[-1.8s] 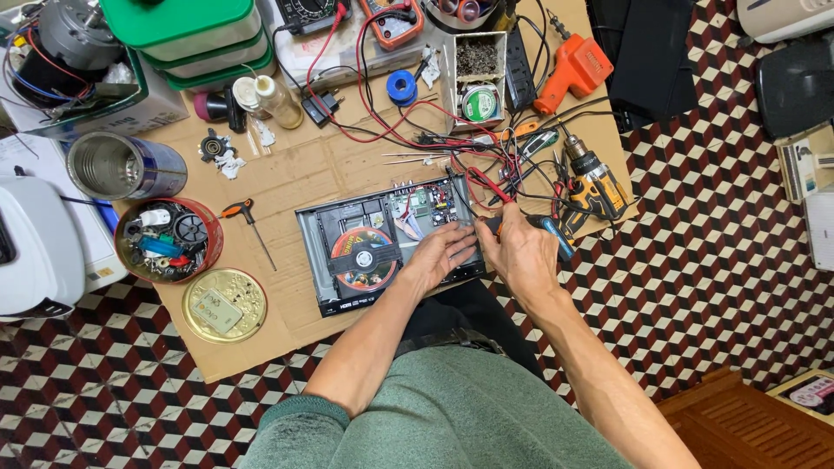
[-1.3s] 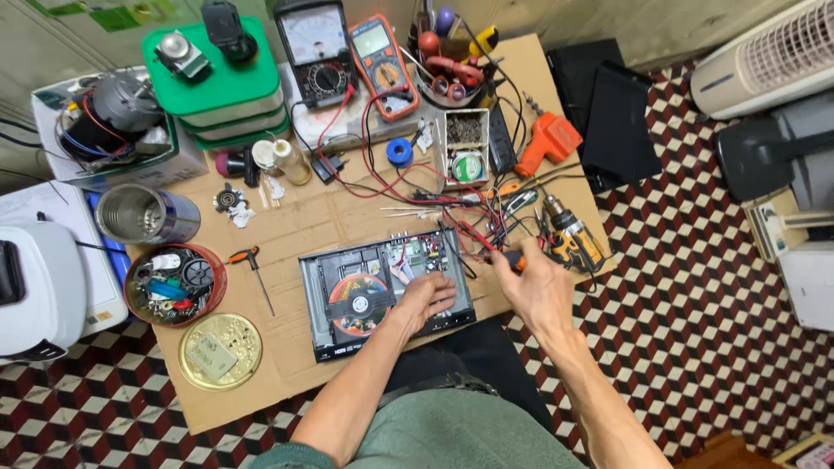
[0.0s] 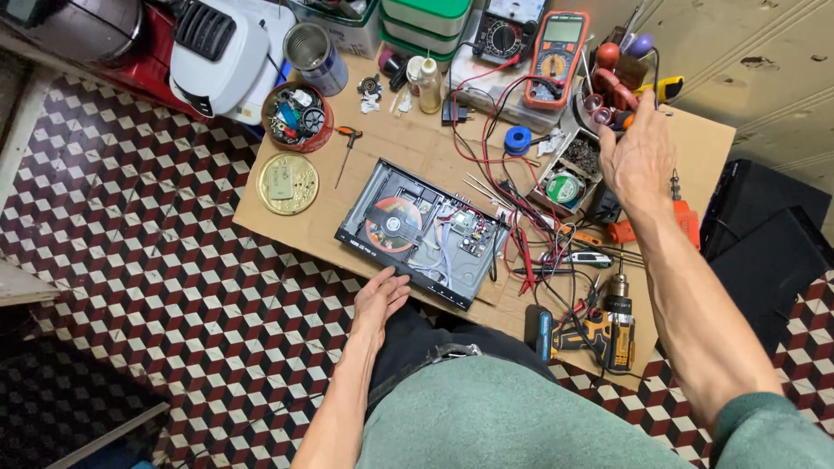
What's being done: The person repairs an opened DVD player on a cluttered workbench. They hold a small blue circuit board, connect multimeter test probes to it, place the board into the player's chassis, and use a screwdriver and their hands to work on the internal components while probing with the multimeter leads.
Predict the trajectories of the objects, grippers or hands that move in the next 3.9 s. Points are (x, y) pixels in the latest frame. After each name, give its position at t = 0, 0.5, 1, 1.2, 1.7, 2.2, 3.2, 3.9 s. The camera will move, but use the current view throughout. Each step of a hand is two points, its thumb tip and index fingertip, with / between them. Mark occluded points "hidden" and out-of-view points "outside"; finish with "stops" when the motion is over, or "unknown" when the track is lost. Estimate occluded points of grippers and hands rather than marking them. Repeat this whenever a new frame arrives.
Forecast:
black screwdriver with orange cap: (620, 120) (648, 119) stops
black power cord with white connector: (495, 258) (495, 258) (515, 259) (518, 251) (510, 240) (512, 243) (513, 236) (515, 232)
left hand: (393, 279)/(393, 270) (435, 222)/(437, 210) (473, 220)/(485, 199) (475, 209)/(484, 195) (470, 205)/(479, 198) (471, 212)/(477, 205) (472, 235)/(484, 221) (467, 235)/(485, 217)
right hand: (598, 135)/(646, 98) (543, 310)/(570, 299) (497, 266)/(501, 264) (494, 238)/(501, 238) (488, 225)/(491, 228) (491, 222)/(492, 228) (488, 224)/(498, 230) (488, 224)/(500, 229)

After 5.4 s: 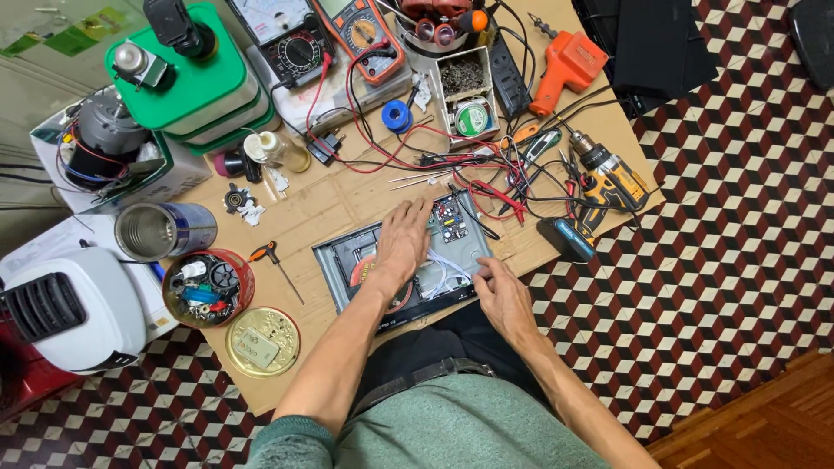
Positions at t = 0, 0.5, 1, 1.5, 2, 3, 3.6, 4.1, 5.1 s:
black power cord with white connector: (480, 221) (480, 221) (482, 233) (492, 239) (484, 256) (482, 252) (480, 259) (474, 247) (455, 228)
left hand: (426, 237)/(429, 202) (432, 248)/(424, 219) (422, 287)/(414, 254) (425, 299)/(417, 268) (474, 290)/(473, 281) (487, 279)/(473, 256) (487, 277)/(470, 254) (469, 288)/(455, 269) (449, 305)/(448, 297)
right hand: (475, 277)/(481, 259) (447, 240)/(448, 206) (489, 249)/(497, 243) (501, 246)/(501, 250) (498, 260)/(499, 256) (501, 273)/(496, 268) (497, 281)/(495, 270) (485, 258)/(485, 250) (463, 244)/(462, 240)

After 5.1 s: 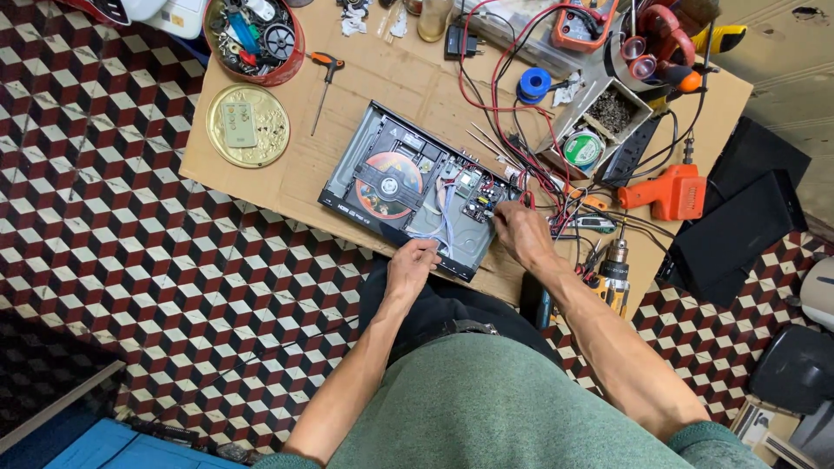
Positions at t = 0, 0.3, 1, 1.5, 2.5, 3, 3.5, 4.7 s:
black power cord with white connector: (509, 201) (507, 200) (505, 196) (504, 196) (503, 199) (503, 200) (503, 204) (514, 241)
left hand: (432, 251)/(435, 245) (433, 249)/(436, 245) (434, 249)/(437, 246) (433, 251)/(436, 247) (433, 252)/(436, 248) (431, 251)/(435, 249) (431, 251)/(434, 249) (492, 241)/(489, 245)
right hand: (496, 220)/(497, 216) (497, 220)/(495, 217) (494, 219)/(497, 215) (494, 218)/(494, 214) (493, 219)/(492, 217) (495, 221)/(493, 219) (491, 222)/(492, 220) (517, 260)/(511, 261)

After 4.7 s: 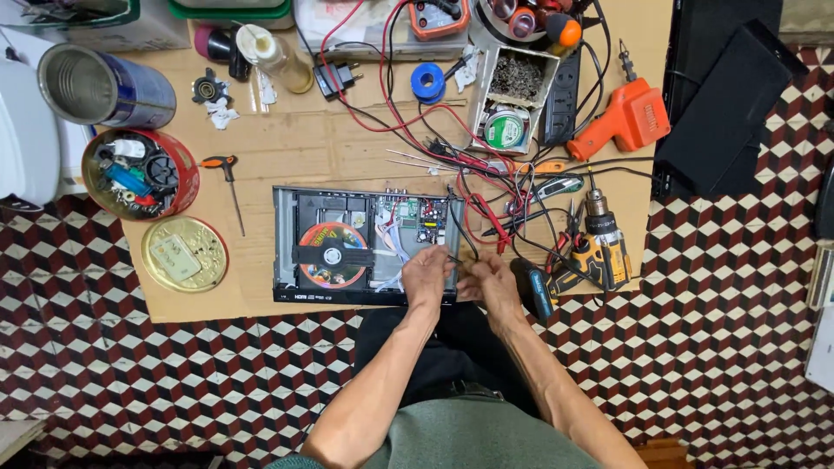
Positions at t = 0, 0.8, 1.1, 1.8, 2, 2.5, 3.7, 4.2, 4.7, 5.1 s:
left hand: (444, 248)/(446, 249) (440, 244)/(445, 250) (436, 248)/(441, 253) (434, 242)/(438, 249) (436, 244)/(439, 249) (435, 253)/(439, 230) (435, 250)/(440, 240) stops
right hand: (472, 261)/(469, 260) (459, 261)/(454, 241) (455, 258)/(445, 236) (452, 264)/(446, 238) (446, 259)/(444, 239) (454, 257)/(454, 257) (454, 267)/(450, 267) stops

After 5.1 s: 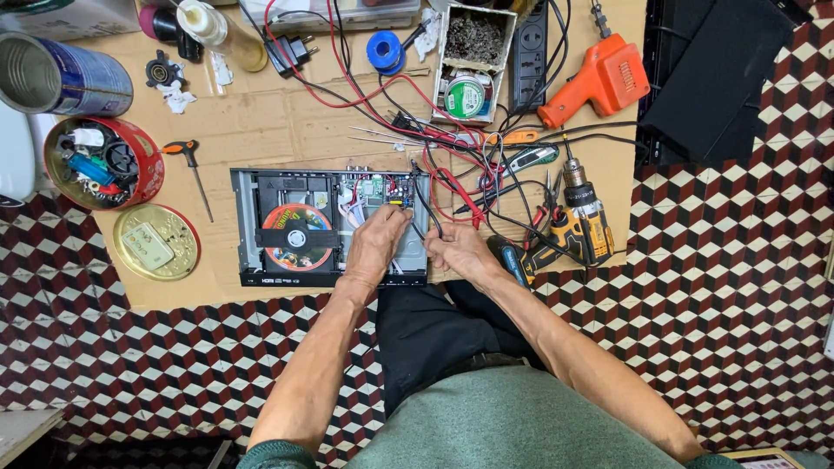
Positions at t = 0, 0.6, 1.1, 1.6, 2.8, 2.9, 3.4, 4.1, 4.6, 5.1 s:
black power cord with white connector: (430, 214) (429, 214) (429, 214) (429, 215) (431, 212) (430, 213) (419, 197) (409, 210) (416, 208) (421, 210)
left hand: (408, 224)/(408, 215) (405, 219)/(402, 213) (405, 223)/(403, 215) (407, 221)/(403, 213) (405, 218)/(404, 210) (406, 218)/(404, 210) (403, 220)/(402, 212) (387, 245)/(385, 230) (409, 215)/(418, 211) (406, 228)/(420, 220)
right hand: (427, 244)/(426, 246) (425, 243)/(425, 246) (425, 245)/(425, 247) (425, 245)/(425, 248) (428, 241)/(428, 245) (427, 238)/(436, 231) (417, 225)/(412, 211) (409, 228)/(413, 214) (406, 243)/(408, 227) (415, 228)/(419, 216)

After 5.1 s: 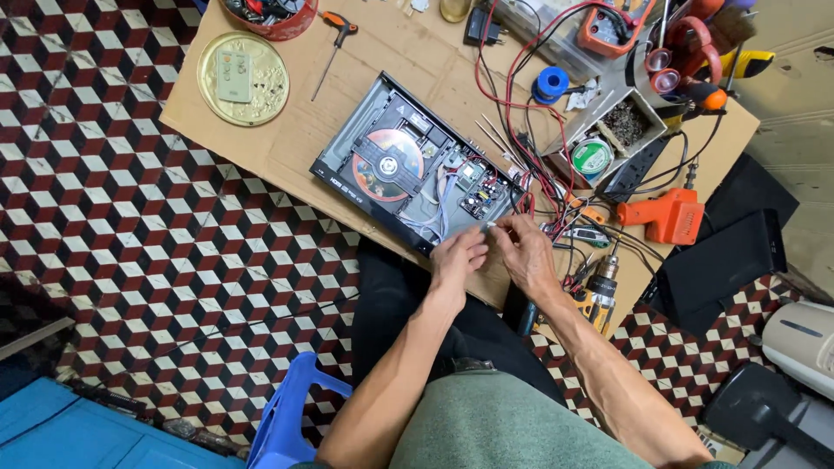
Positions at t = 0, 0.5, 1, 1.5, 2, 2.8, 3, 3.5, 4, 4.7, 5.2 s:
black power cord with white connector: (500, 221) (509, 213) (512, 226) (513, 218) (512, 219) (509, 206) stops
left hand: (474, 228)/(481, 231) (436, 237)/(425, 241) (456, 253)/(451, 279) (492, 217)/(494, 221) (496, 214)/(498, 229) (421, 242)/(410, 248) (437, 242)/(413, 240) (438, 242)/(423, 239) (436, 243)/(424, 241) stops
right hand: (494, 230)/(500, 224) (505, 219)/(508, 218) (510, 213)/(505, 218) (504, 228)/(505, 221) (508, 228)/(511, 216) (500, 216)/(507, 212) stops

